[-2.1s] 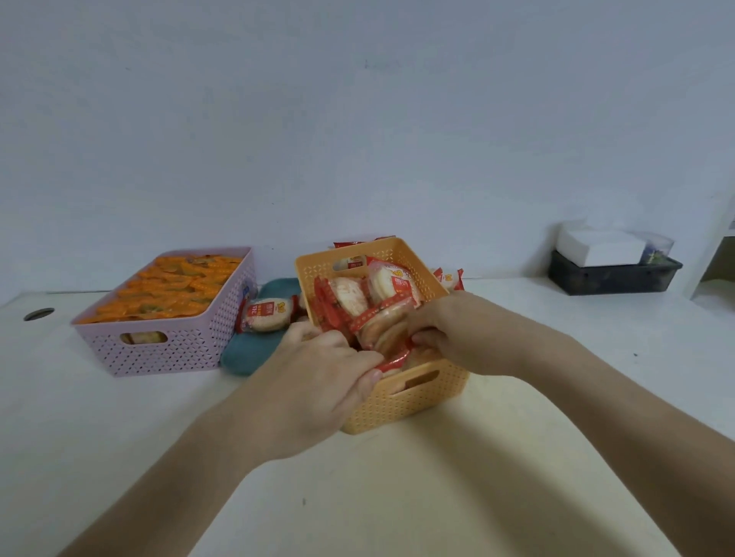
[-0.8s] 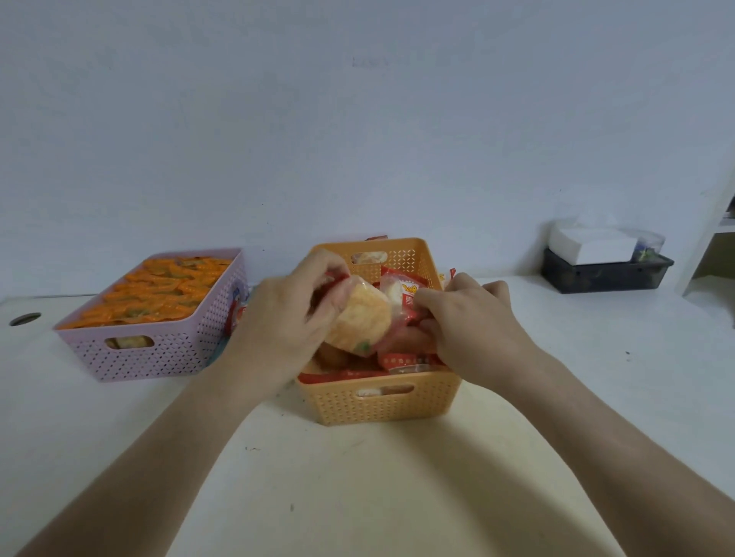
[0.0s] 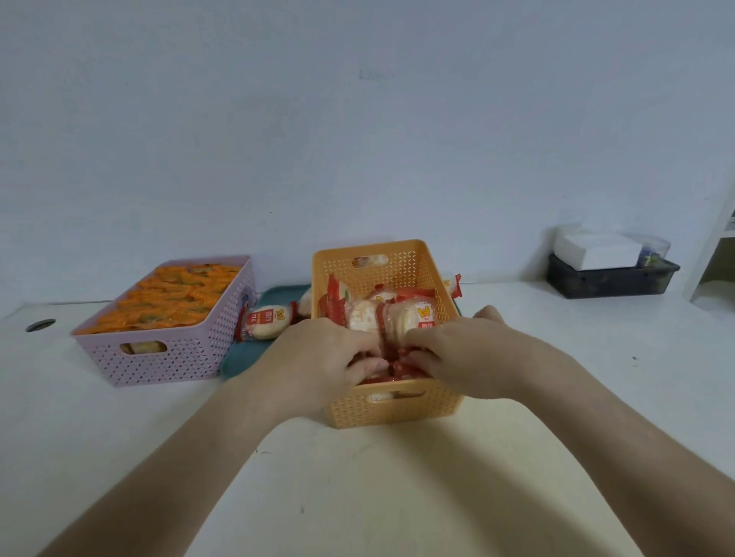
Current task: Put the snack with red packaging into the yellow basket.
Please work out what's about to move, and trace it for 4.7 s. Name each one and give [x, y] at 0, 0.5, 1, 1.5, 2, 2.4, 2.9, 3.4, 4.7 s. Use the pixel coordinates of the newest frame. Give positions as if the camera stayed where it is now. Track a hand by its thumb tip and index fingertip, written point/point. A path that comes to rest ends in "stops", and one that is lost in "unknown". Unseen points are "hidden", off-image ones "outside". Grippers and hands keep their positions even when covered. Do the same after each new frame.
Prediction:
yellow perforated basket: [385, 339] [392, 348] [391, 347] [389, 348] [389, 347] [390, 347] [398, 351] [395, 352] [389, 352]
red-edged rice cracker packet: [362, 318] [365, 322] [368, 302] [380, 279] [362, 344] [371, 359] [363, 363] [355, 366] [355, 366]
red-edged rice cracker packet: [411, 319] [410, 322] [403, 322] [396, 337] [405, 346] [409, 359] [433, 367] stops
red-edged rice cracker packet: hidden hidden hidden [397, 305] [397, 305] [397, 305] [400, 313] [413, 289] [407, 356]
left hand: [387, 357]/[376, 367] [379, 331]/[360, 290] [361, 314]/[356, 291] [373, 302]/[363, 268] [356, 342]/[374, 320] [385, 353]/[373, 351] [388, 340]/[375, 355] [374, 303]/[374, 305] [386, 338]/[385, 338]
right hand: [406, 345]/[411, 360] [421, 327]/[390, 281] [404, 319]/[400, 299] [400, 326]/[410, 342] [397, 328]/[410, 344] [399, 324]/[404, 339] [404, 317]/[417, 319] [417, 291]/[417, 263] [385, 335]/[392, 345]

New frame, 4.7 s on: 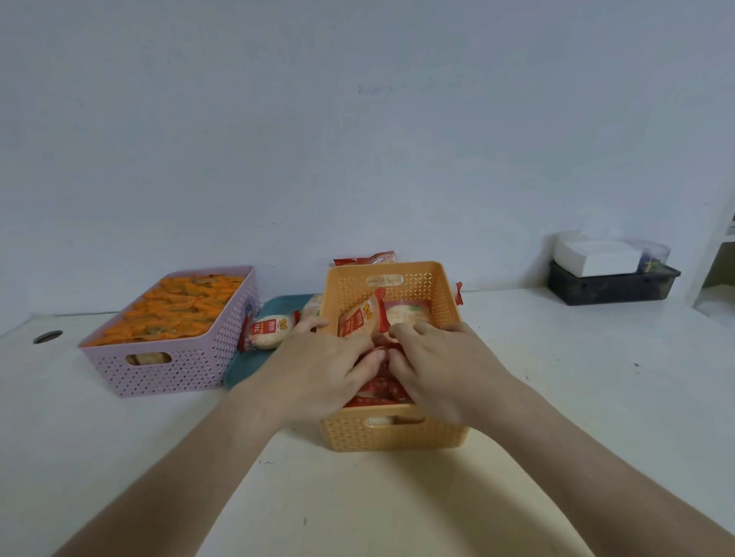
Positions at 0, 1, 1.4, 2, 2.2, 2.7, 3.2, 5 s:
yellow perforated basket: [390, 362] [395, 368] [399, 364] [395, 366] [396, 366] [396, 376] stops
red-edged rice cracker packet: [408, 365] [421, 350] stops
red-edged rice cracker packet: [363, 316] [361, 289] [364, 334] [364, 354] [365, 347] [349, 345] stops
red-edged rice cracker packet: [408, 316] [395, 324] [405, 300] [413, 343] [416, 345] [415, 337] stops
red-edged rice cracker packet: hidden hidden hidden [386, 324] [386, 324] [386, 324] [369, 324] [420, 349]
red-edged rice cracker packet: [269, 331] [269, 331] [269, 331] [269, 331] [269, 331] [279, 329] [287, 328] [354, 362]
left hand: [386, 348]/[386, 347] [372, 300]/[364, 286] [363, 330]/[376, 319] [385, 346]/[378, 354] [388, 348]/[390, 340] [288, 322]/[295, 326] [315, 345]/[304, 314] [358, 275]/[360, 287]
right hand: [385, 345]/[392, 354] [403, 317]/[398, 305] [400, 283]/[391, 272] [382, 344]/[388, 338] [398, 350]/[392, 351] [399, 298]/[392, 290] [383, 336]/[381, 298] [437, 259]/[423, 271]

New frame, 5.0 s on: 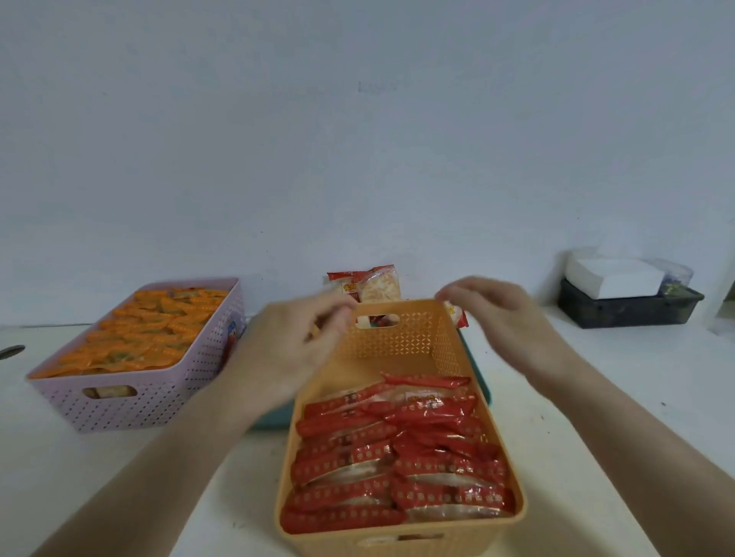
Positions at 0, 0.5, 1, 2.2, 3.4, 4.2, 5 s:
bunch of red snack packets: [370, 289] [376, 294] [371, 284] [375, 353] [395, 338] [395, 355] [404, 349]
right hand: [447, 286]/[430, 299] [423, 308]/[447, 293] [415, 306]/[433, 278] [435, 370]/[431, 368] [428, 288]/[431, 284] [412, 370]/[414, 329] [404, 327]/[415, 321]

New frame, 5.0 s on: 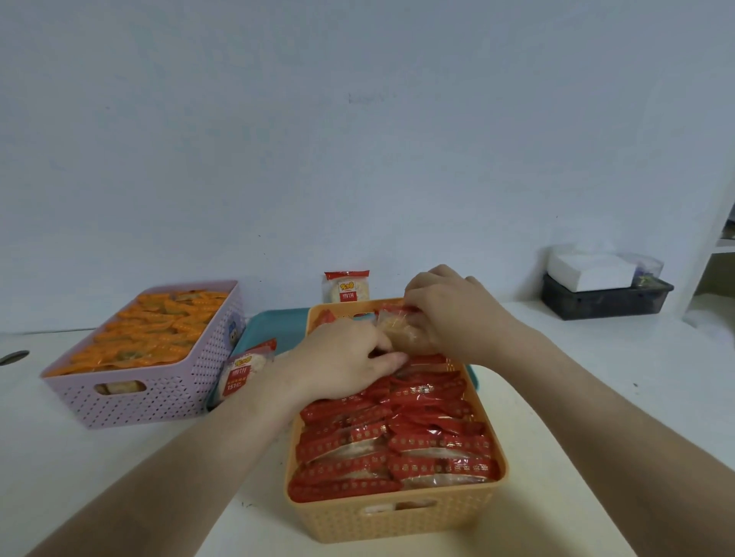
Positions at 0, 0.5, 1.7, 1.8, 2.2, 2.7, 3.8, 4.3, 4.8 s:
bunch of red snack packets: [396, 339] [370, 351] [366, 340] [365, 342] [371, 353] [379, 356] [362, 347] [356, 377] [370, 383]
red-edged rice cracker packet: [243, 372] [243, 372] [243, 372] [243, 372] [243, 372] [243, 372] [243, 372] [243, 372] [287, 362]
left hand: [409, 354]/[388, 374] [347, 327]/[320, 337] [338, 345]/[361, 358] [337, 348]/[360, 354] [355, 337]/[363, 329] [388, 371]/[371, 361] [337, 327]/[333, 326] [322, 341]/[334, 317] [303, 371]/[298, 370]
right hand: [395, 318]/[405, 313] [394, 331]/[395, 342] [382, 292]/[378, 289] [375, 304]/[374, 297] [372, 342]/[372, 317] [409, 342]/[393, 351] [355, 314]/[360, 305] [333, 354]/[326, 348] [381, 292]/[377, 265]

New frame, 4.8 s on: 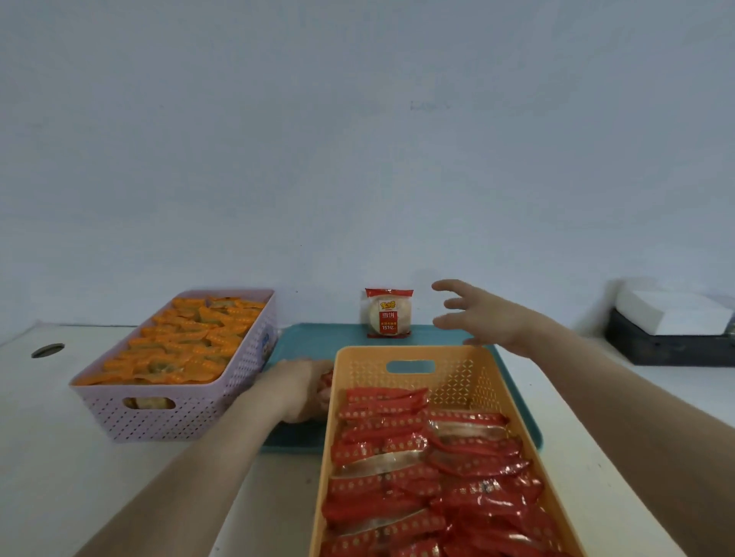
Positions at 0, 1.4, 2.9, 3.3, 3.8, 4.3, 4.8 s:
red-edged rice cracker packet: [388, 312] [461, 305] [457, 418] stops
red-edged rice cracker packet: [324, 390] [426, 309] [385, 390] [374, 383] stops
red-edged rice cracker packet: hidden hidden [373, 351] [389, 346] [439, 339] [446, 366] [447, 380]
left hand: [340, 401]/[334, 399] [427, 291]/[439, 254] [401, 381]/[405, 375] [381, 340]/[382, 347] [434, 309]/[447, 307] [408, 379]/[406, 366] [357, 387]/[368, 352]
right hand: [433, 321]/[428, 288] [431, 303]/[427, 266] [433, 375]/[464, 413] [439, 361]/[426, 341] [441, 348]/[470, 263] [461, 359]/[438, 340] [457, 371]/[441, 350]

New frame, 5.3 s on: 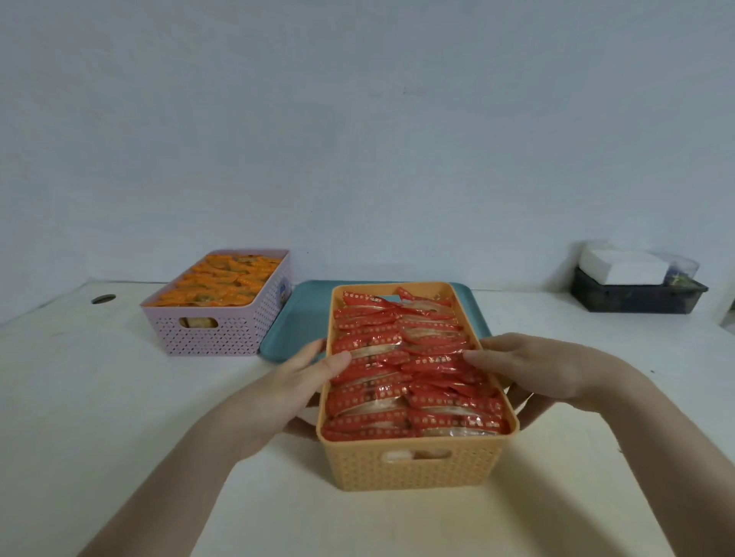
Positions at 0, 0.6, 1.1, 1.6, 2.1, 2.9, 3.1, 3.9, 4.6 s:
yellow perforated basket: [411, 385] [432, 303] [443, 300] [449, 303] [428, 315] [433, 312] stops
red-edged rice cracker packet: hidden hidden [391, 344] [386, 329] [392, 217] [405, 241] [401, 246] [409, 264] hidden
left hand: [354, 350]/[361, 341] [380, 277]/[398, 287] [402, 264]/[421, 272] [401, 348]/[393, 319] [377, 211]/[380, 212] [391, 259]/[395, 263] [389, 254]/[393, 258] [398, 255]/[401, 263] [312, 274]/[308, 252]
right hand: [462, 351]/[455, 366] [494, 274]/[475, 292] [499, 285]/[484, 302] [512, 287]/[494, 301] [485, 287]/[481, 298] [413, 250]/[405, 237] [407, 249]/[401, 249] [413, 249]/[407, 244] [381, 261]/[388, 269]

